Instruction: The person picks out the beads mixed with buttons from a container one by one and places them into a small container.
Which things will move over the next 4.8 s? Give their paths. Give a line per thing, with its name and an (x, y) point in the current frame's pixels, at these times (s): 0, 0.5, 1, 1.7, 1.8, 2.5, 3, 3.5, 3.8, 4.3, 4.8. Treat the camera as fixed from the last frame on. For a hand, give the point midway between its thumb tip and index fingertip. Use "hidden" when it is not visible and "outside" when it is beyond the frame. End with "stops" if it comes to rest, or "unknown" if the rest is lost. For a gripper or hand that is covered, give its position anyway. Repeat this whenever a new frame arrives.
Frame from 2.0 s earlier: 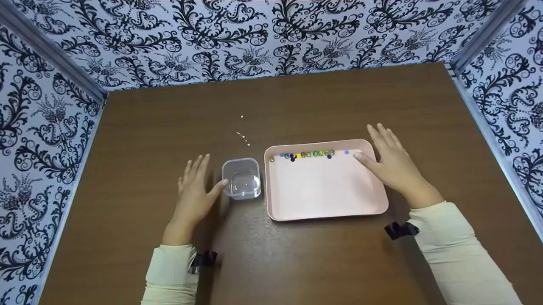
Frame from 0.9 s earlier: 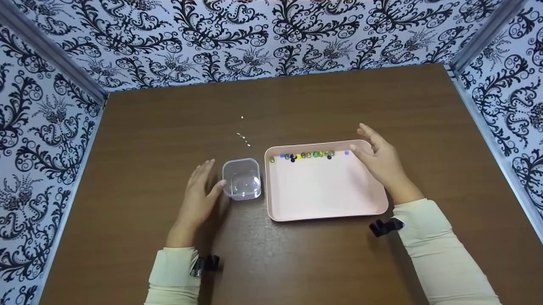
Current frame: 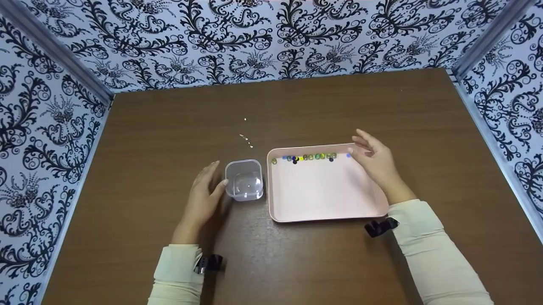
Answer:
right hand: (354, 141) (352, 142) (351, 143) (346, 148) (346, 149) (343, 149) (342, 151) (339, 153) (337, 155) stops

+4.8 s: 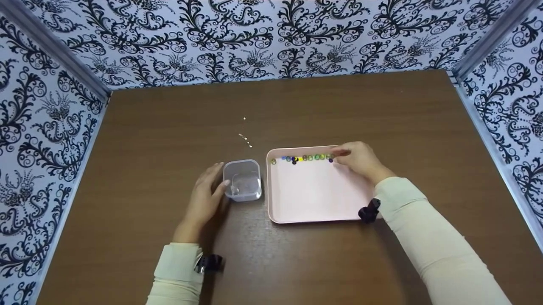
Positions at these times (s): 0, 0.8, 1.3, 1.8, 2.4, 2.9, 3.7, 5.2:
clear greenish glass bead: (333, 156) (332, 156) (331, 156) (331, 157) (333, 157) (333, 157) (330, 158) (320, 159)
right hand: (334, 158) (334, 159) (333, 161) (332, 160) (334, 158) (334, 158) (331, 159) (321, 159)

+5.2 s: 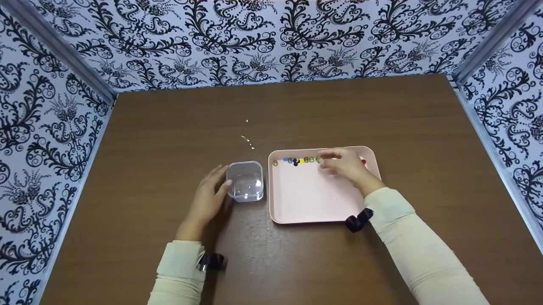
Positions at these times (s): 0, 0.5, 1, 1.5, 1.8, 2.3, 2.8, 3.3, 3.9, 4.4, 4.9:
clear greenish glass bead: (321, 161) (319, 161) (317, 160) (313, 160) (311, 159) (302, 160) (296, 162) (289, 162) (280, 164) (271, 166) (263, 168)
right hand: (322, 161) (320, 160) (317, 159) (314, 158) (310, 158) (302, 159) (295, 161) (289, 161) (279, 163) (270, 166) (263, 168)

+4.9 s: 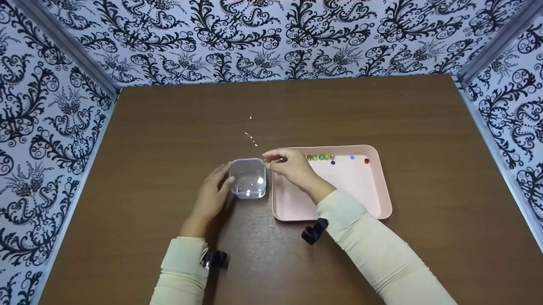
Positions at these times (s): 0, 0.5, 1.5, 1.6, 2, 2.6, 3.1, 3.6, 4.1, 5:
clear greenish glass bead: (266, 164) (261, 165) (252, 166) (252, 167) (248, 169) (246, 171) (244, 172) (241, 176) (239, 180) (239, 180)
right hand: (266, 164) (260, 165) (250, 169) (250, 169) (247, 172) (243, 175) (242, 174) (242, 175) (241, 173) (248, 172)

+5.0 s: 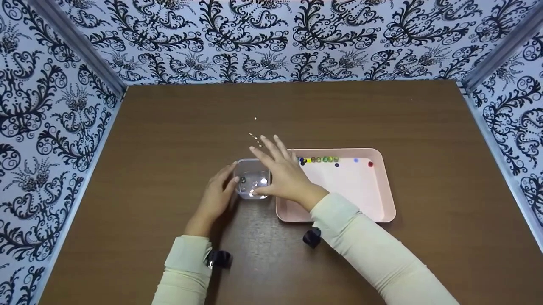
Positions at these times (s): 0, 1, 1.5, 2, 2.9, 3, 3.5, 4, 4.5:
right hand: (253, 172) (268, 165) (276, 160) (284, 154) (302, 142) (306, 141) (315, 139) (326, 141) (331, 146)

